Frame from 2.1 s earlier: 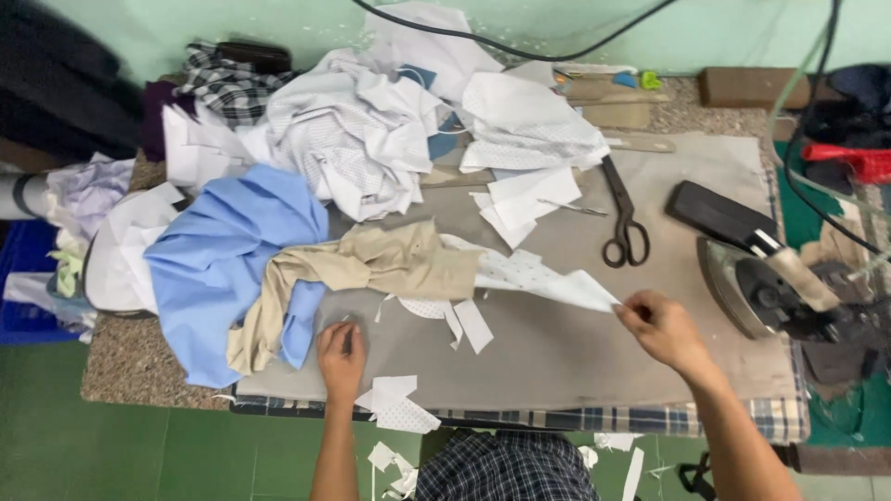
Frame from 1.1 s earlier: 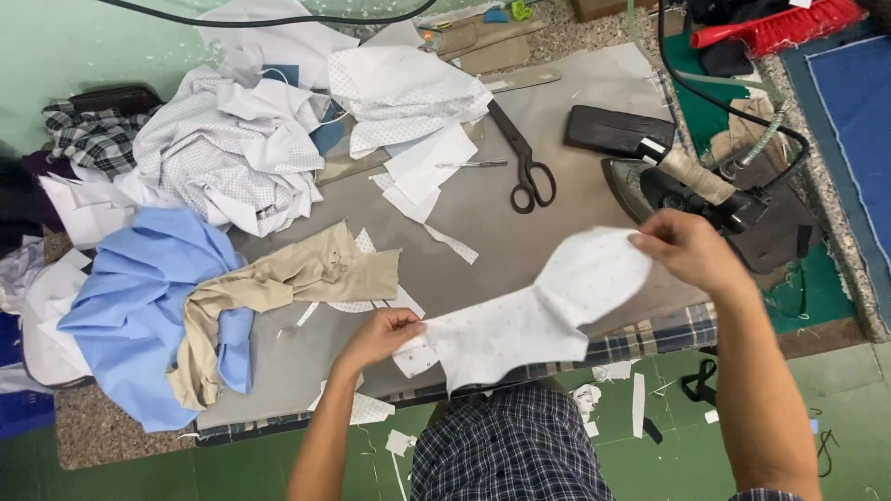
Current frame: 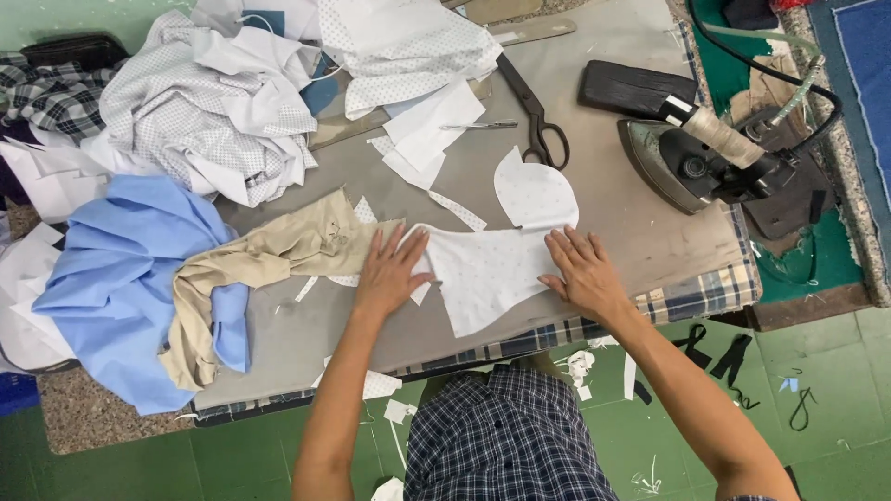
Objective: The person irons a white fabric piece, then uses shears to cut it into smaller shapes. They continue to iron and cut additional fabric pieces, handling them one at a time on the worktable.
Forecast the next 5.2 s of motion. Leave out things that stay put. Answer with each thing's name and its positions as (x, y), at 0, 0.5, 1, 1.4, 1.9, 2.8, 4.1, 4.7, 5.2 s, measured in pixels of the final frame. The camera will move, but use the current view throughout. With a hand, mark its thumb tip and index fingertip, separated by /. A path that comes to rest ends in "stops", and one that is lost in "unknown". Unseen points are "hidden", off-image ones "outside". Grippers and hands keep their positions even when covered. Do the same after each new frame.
white dotted fabric piece: (498, 264) (503, 270) (511, 278) (505, 277) (491, 291) stops
steam iron: (699, 157) (699, 157) (699, 157) (688, 159) (602, 238) (465, 264) (472, 266) (462, 266) (501, 291)
left hand: (436, 274)/(429, 234) (498, 347)/(485, 311) (487, 309)/(451, 281) (545, 345)/(524, 309) (444, 300)/(419, 271) (343, 256)/(339, 235) (419, 279)/(399, 237) (433, 282)/(417, 238) (438, 276)/(424, 234)
right hand: (540, 276)/(546, 236) (565, 252)/(562, 210) (671, 202)/(696, 159) (736, 165)/(733, 122) (601, 244)/(615, 212) (429, 265)/(451, 244) (436, 268)/(463, 260) (426, 248)/(454, 250) (468, 271)/(495, 277)

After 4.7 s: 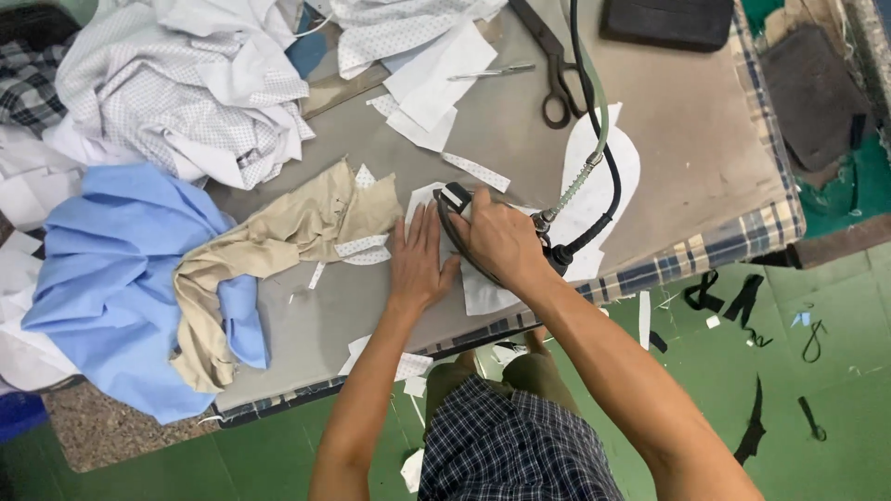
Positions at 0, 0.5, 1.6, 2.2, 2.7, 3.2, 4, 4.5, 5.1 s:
white dotted fabric piece: (508, 271) (508, 271) (508, 271) (512, 248) (504, 234) (521, 251) (519, 248) (519, 174) (525, 225)
steam iron: (490, 234) (535, 257) (737, 125) stops
left hand: (459, 254)/(438, 207) (464, 247)/(444, 203) (508, 255)/(471, 227) (469, 229)/(448, 201) (425, 204)/(431, 207) (488, 322)/(462, 295) (469, 269)/(443, 249) (433, 218)/(421, 222) (428, 278)/(428, 271)
right hand: (454, 217)/(483, 216) (503, 238)/(531, 242) (758, 172)/(786, 112) (557, 316)/(541, 277) (548, 221)/(548, 209) (594, 278)/(597, 242) (603, 282)/(606, 280) (575, 123)/(578, 115) (601, 231)/(598, 241)

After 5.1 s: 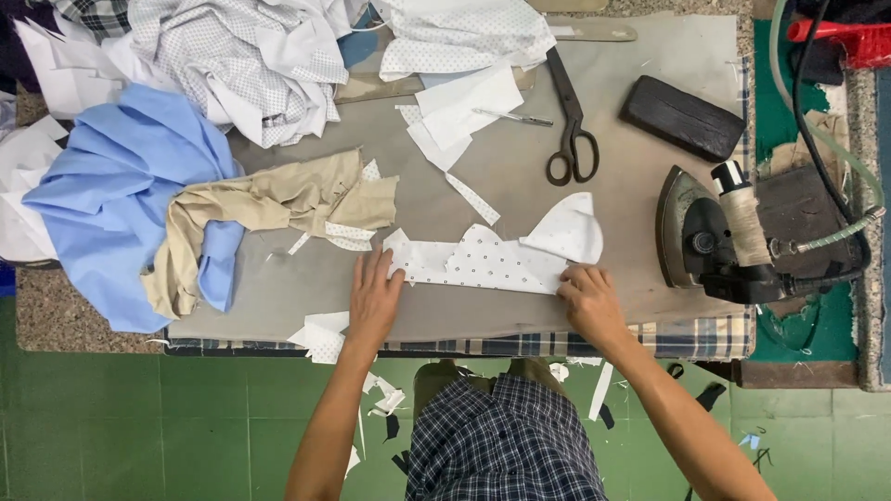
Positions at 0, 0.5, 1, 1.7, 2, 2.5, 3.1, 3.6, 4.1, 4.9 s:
white dotted fabric piece: (504, 260) (483, 262) (493, 273) stops
steam iron: (717, 237) (717, 237) (717, 237) (717, 237) (717, 237) (717, 237) (717, 237) (711, 236) (718, 239) (537, 313)
translucent white interfacing piece: hidden hidden hidden outside (501, 178) (431, 243) (466, 275) (474, 301) stops
left hand: (397, 280)/(398, 273) (425, 277)/(412, 271) (392, 206)/(371, 180) (399, 201)/(365, 173) (412, 205)/(392, 178) (398, 240)/(401, 243) (437, 265)/(439, 273) (489, 334)/(471, 295) (504, 334)/(483, 293) (470, 317)/(458, 281)
right hand: (568, 288)/(562, 297) (486, 248)/(488, 246) (463, 179)/(461, 175) outside (503, 164)/(500, 172) (476, 345)/(467, 312) (484, 390)/(477, 352) (699, 286)/(746, 254) (723, 204)/(732, 203) (509, 321)/(524, 291)

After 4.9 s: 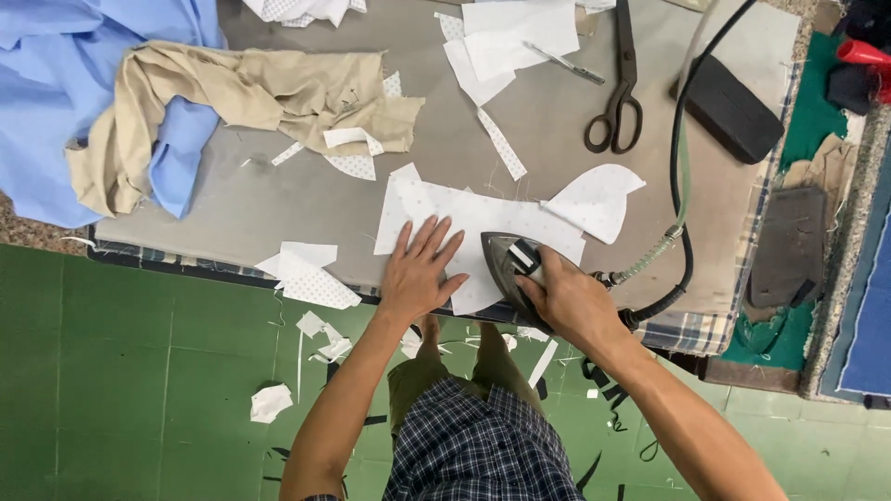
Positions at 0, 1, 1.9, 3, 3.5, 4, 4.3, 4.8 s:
steam iron: (540, 281) (574, 266) (495, 243) (495, 247) (452, 241) (489, 243) (477, 254) (480, 250)
black rectangular block: (727, 109) (727, 109) (727, 109) (727, 109) (714, 132) (402, 131) (342, 135) (330, 144)
left hand: (472, 274)/(466, 232) (472, 282)/(469, 245) (410, 238)/(413, 205) (707, 130)/(728, 111) (688, 158)/(731, 131) (404, 168)/(395, 116) (347, 171)/(336, 130) (416, 245)/(422, 209)
right hand: (523, 284)/(541, 255) (564, 262)/(597, 238) (468, 237)/(494, 223) (464, 249)/(475, 241) (439, 254)/(449, 258) (450, 231)/(483, 226) (456, 234)/(484, 243) (453, 232)/(485, 236)

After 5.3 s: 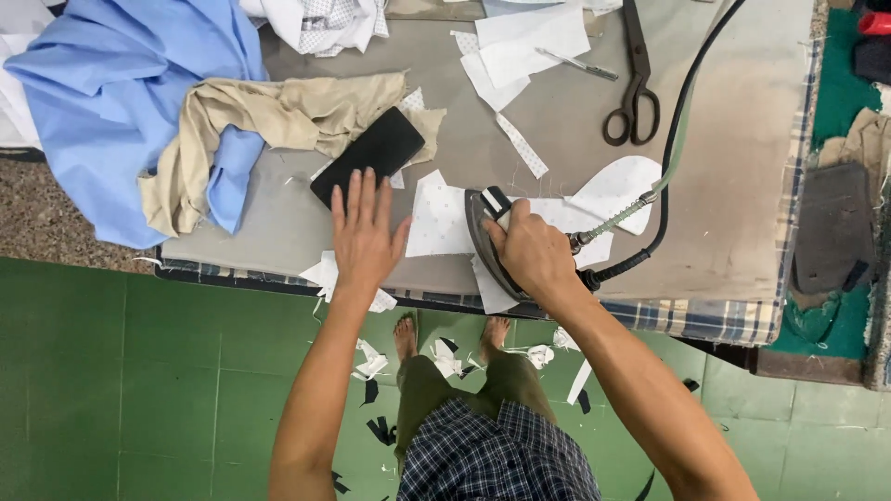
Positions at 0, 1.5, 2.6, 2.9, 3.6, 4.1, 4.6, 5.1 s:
steam iron: (518, 244) (469, 226) (469, 226) (467, 226) (471, 226) (501, 240) (521, 260) (514, 260)
black rectangular block: (368, 160) (419, 137) (389, 155) (389, 156) (390, 156) (382, 162) (377, 164) (331, 197)
left hand: (411, 215)/(389, 180) (411, 167)/(420, 121) (385, 183)/(387, 137) (385, 183)/(387, 137) (386, 184)/(388, 139) (408, 203)/(402, 164) (418, 170)/(395, 132) (365, 201)/(327, 172)
right hand: (488, 222)/(518, 227) (486, 190)/(496, 217) (485, 189)/(496, 216) (484, 187)/(497, 217) (481, 184)/(493, 214) (471, 216)/(500, 223) (492, 265)/(521, 244) (489, 255)/(519, 248)

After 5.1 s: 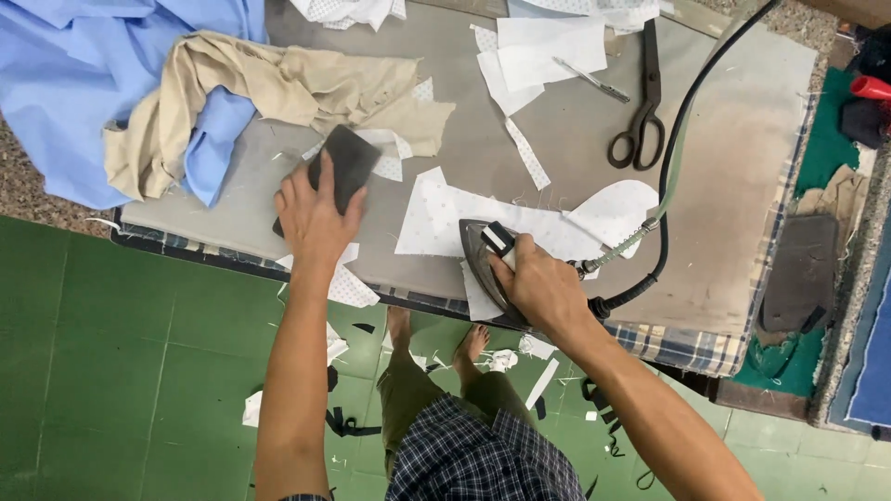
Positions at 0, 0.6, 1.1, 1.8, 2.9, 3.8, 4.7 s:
steam iron: (515, 271) (495, 239) (510, 253) (498, 233) (709, 332) (868, 279) (871, 272)
black rectangular block: (329, 181) (328, 180) (328, 181) (328, 179) (492, 261) (756, 223) (779, 211)
black tailor's shears: (646, 104) (646, 104) (646, 104) (646, 104) (646, 104) (646, 104) (771, 92)
left hand: (365, 190)/(328, 154) (362, 186)/(324, 152) (362, 186)/(323, 151) (362, 186)/(324, 148) (503, 291)/(527, 249) (782, 257)/(781, 215) (542, 236)/(499, 203)
right hand: (491, 263)/(521, 260) (472, 230)/(500, 226) (490, 240)/(520, 241) (478, 219)/(508, 221) (686, 344)/(702, 337) (819, 316)/outside (671, 164)/(697, 134)

